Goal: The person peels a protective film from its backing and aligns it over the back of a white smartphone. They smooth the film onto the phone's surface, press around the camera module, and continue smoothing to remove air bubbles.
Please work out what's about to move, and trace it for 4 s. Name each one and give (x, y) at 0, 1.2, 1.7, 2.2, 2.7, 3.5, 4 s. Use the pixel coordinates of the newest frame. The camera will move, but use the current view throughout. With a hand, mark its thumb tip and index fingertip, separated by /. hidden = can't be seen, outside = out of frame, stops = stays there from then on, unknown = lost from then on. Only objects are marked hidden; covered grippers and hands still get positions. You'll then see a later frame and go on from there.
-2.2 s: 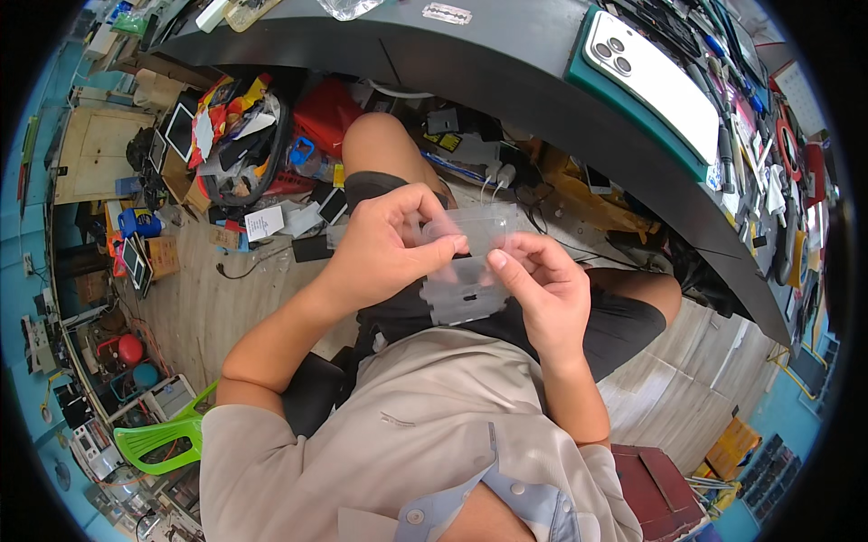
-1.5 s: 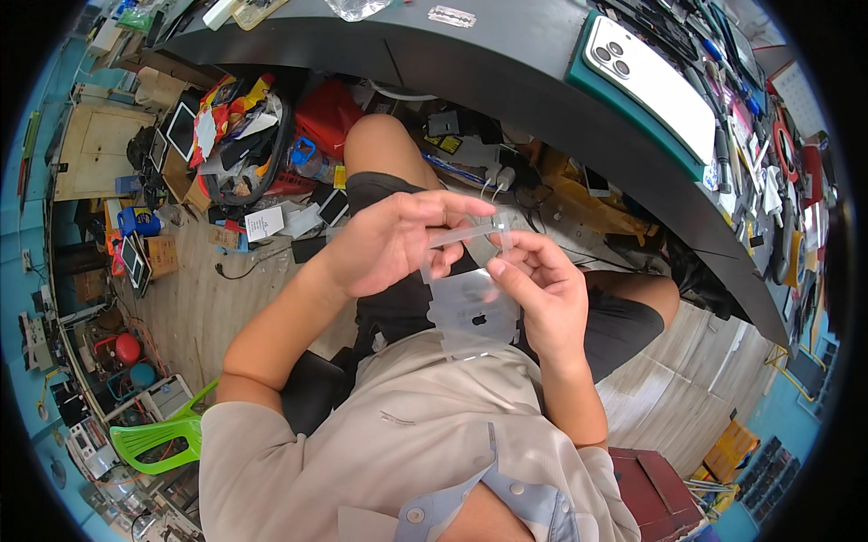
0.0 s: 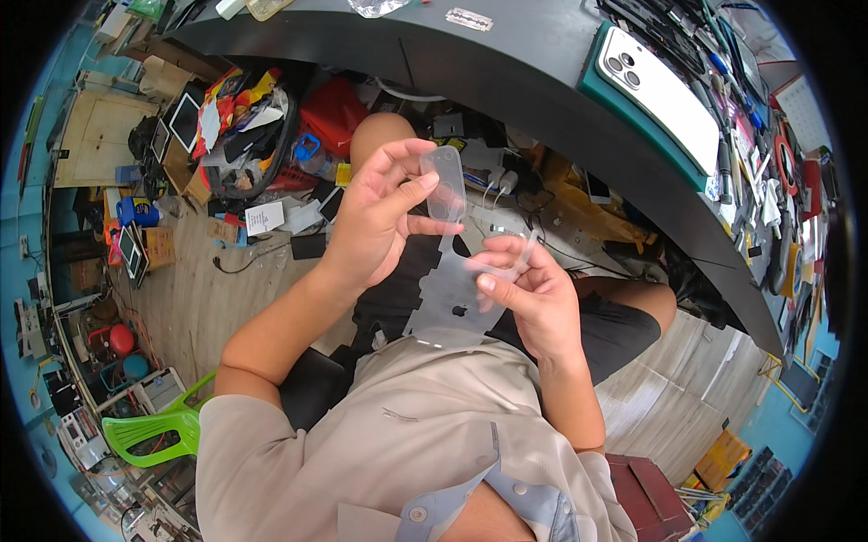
translucent phone back protective film: (464, 291) (499, 292) (510, 270) (512, 253) (511, 243) (506, 219) (505, 223)
small camera cutout piece of film: (443, 184) (240, 127) hidden hidden hidden hidden hidden
left hand: (428, 177)/(429, 147) (230, 129)/(209, 124) (448, 289)/(467, 232) (469, 279)/(472, 267) (464, 271)/(474, 269) (462, 280)/(477, 266) (467, 297)/(480, 272)
right hand: (482, 280)/(486, 239) (506, 296)/(513, 237) (515, 294)/(518, 285) (499, 302)/(498, 301) (498, 305)/(497, 300) (467, 331)/(475, 309) (472, 328)/(475, 312)

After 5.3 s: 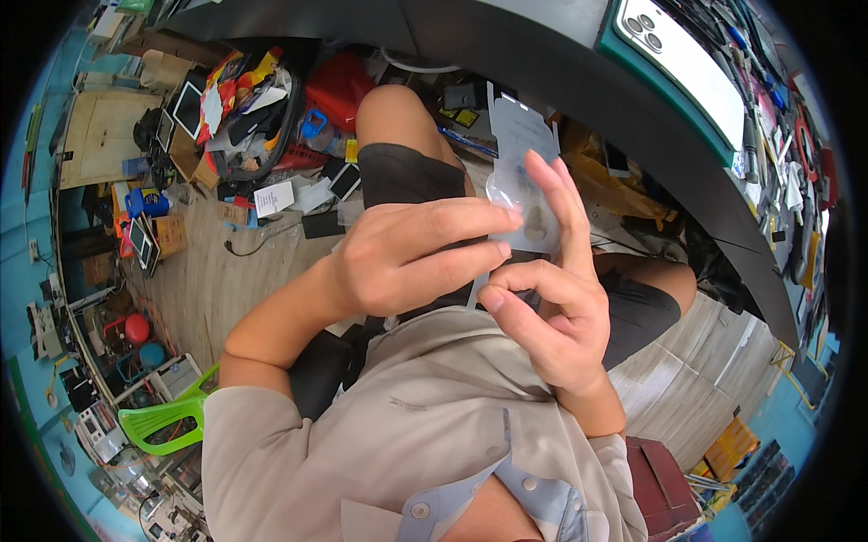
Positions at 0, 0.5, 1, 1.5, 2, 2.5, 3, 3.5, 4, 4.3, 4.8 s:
translucent phone back protective film: (522, 196) (518, 223) (522, 236) (511, 208) (523, 211) (526, 217) (526, 221) (528, 219) (524, 234) (521, 248) (519, 266)
left hand: (473, 258)/(495, 248) (475, 220)/(474, 200) (416, 192)/(455, 137) (488, 218)/(494, 218) (496, 239)/(509, 229) (498, 246)/(510, 230) (498, 245)/(510, 225) (501, 248)/(511, 235) (493, 257)/(504, 241) (480, 270)/(497, 258) (473, 275)/(497, 263)
right hand: (490, 302)/(490, 291) (589, 265)/(586, 213) (568, 244)/(566, 218) (547, 262)/(542, 225) (521, 249)/(530, 233) (529, 253)/(541, 245) (527, 244)/(539, 234) (524, 258)/(542, 250) (510, 264)/(541, 204) (496, 275)/(532, 204) (498, 283)/(535, 210)

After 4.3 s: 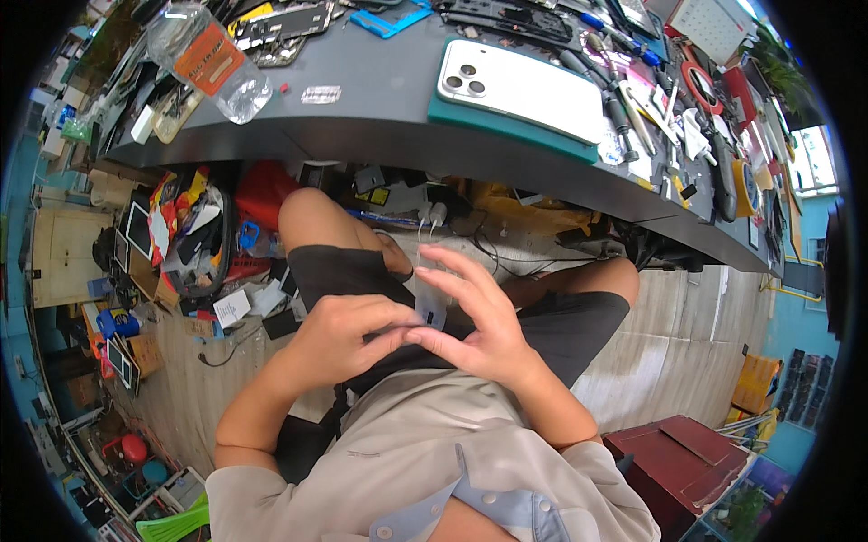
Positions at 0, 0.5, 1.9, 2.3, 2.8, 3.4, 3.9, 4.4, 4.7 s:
translucent phone back protective film: (429, 309) (432, 324) (415, 305) (414, 290) (412, 288) (417, 326) stops
frosted film backing sheet: hidden hidden (471, 285) (501, 263) (492, 262) hidden hidden hidden hidden
left hand: (402, 336)/(412, 323) (398, 342)/(414, 327) (387, 317)/(390, 305) (373, 306)/(375, 293) (364, 307)/(367, 293) (376, 336)/(383, 327) (379, 336)/(387, 325) stops
right hand: (413, 338)/(422, 270) (419, 343)/(427, 275) (506, 278)/(502, 275) (545, 254)/(538, 253) (515, 257)/(512, 252) (478, 295)/(470, 260) (475, 293)/(465, 262) (472, 291)/(462, 254) (473, 295)/(458, 253)

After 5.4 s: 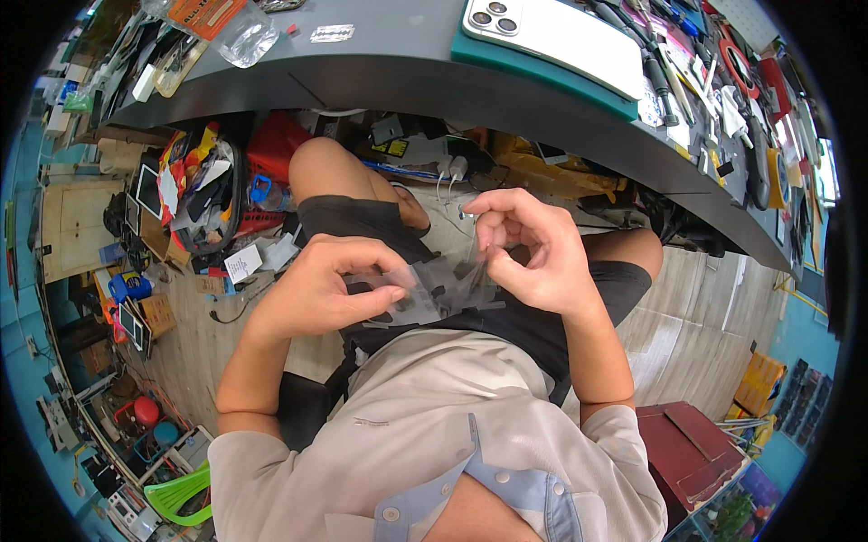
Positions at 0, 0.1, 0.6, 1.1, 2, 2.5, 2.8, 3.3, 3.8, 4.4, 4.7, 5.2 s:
translucent phone back protective film: (437, 287) (437, 287) (436, 286) (435, 287) (432, 288) (424, 282) (419, 281) (427, 249) (406, 224) (642, 89) (586, 82) (563, 33)
left hand: (397, 294)/(403, 285) (395, 294)/(403, 284) (393, 292)/(401, 281) (394, 294)/(402, 284) (392, 293)/(400, 282) (383, 289)/(390, 279) (380, 287)/(388, 277) (389, 265)/(408, 270) (367, 255)/(399, 285) (456, 125)/outside (532, 92)/(504, 41) (517, 23)/(511, 2)
right hand: (495, 253)/(470, 212) (495, 252)/(470, 212) (498, 253)/(468, 216) (500, 256)/(465, 224) (495, 258)/(463, 233) (512, 256)/(496, 229) (537, 227)/(538, 224) (525, 334)/(499, 313) (601, 297)/(631, 218) (670, 84)/(639, 56) (616, 55)/(580, 26) (691, 67)/(670, 71)

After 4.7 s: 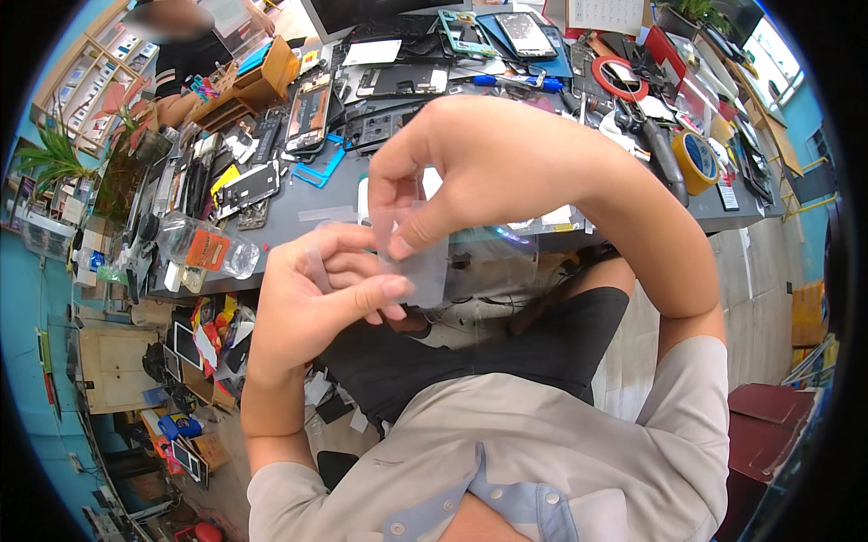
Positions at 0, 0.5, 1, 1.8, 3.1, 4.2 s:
translucent phone back protective film: (423, 257) (415, 210) (423, 211) stops
left hand: (392, 283)/(379, 240) (378, 229)/(375, 206) (393, 225)/(389, 207) (393, 218)/(387, 213) (396, 219)/(386, 218) (400, 214)/(392, 217)
right hand: (415, 248)/(400, 227) (518, 169)/(519, 171) (506, 196)/(510, 193) stops

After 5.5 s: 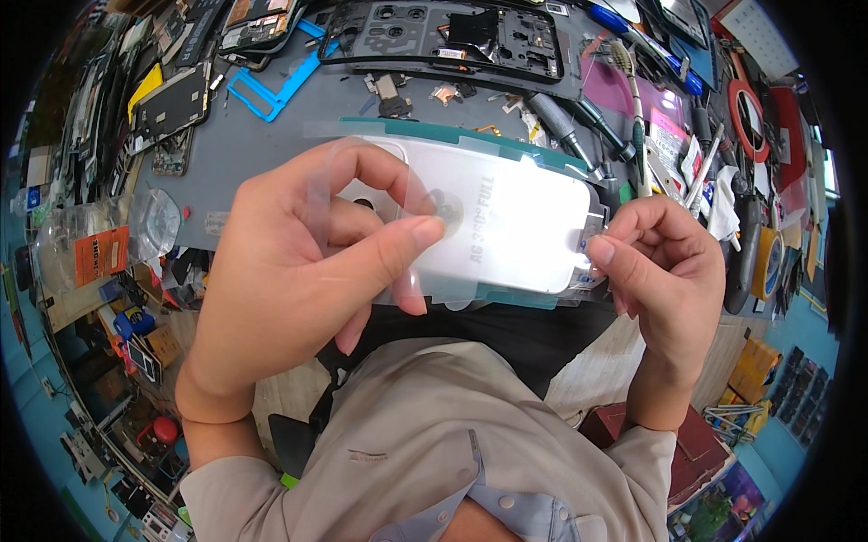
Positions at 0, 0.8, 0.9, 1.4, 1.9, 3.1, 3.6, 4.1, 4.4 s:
left hand: (426, 224)/(406, 212) (410, 210)/(390, 202) (405, 213)/(388, 202) (401, 211)/(385, 201) (409, 211)/(391, 201) (415, 221)/(392, 210) stops

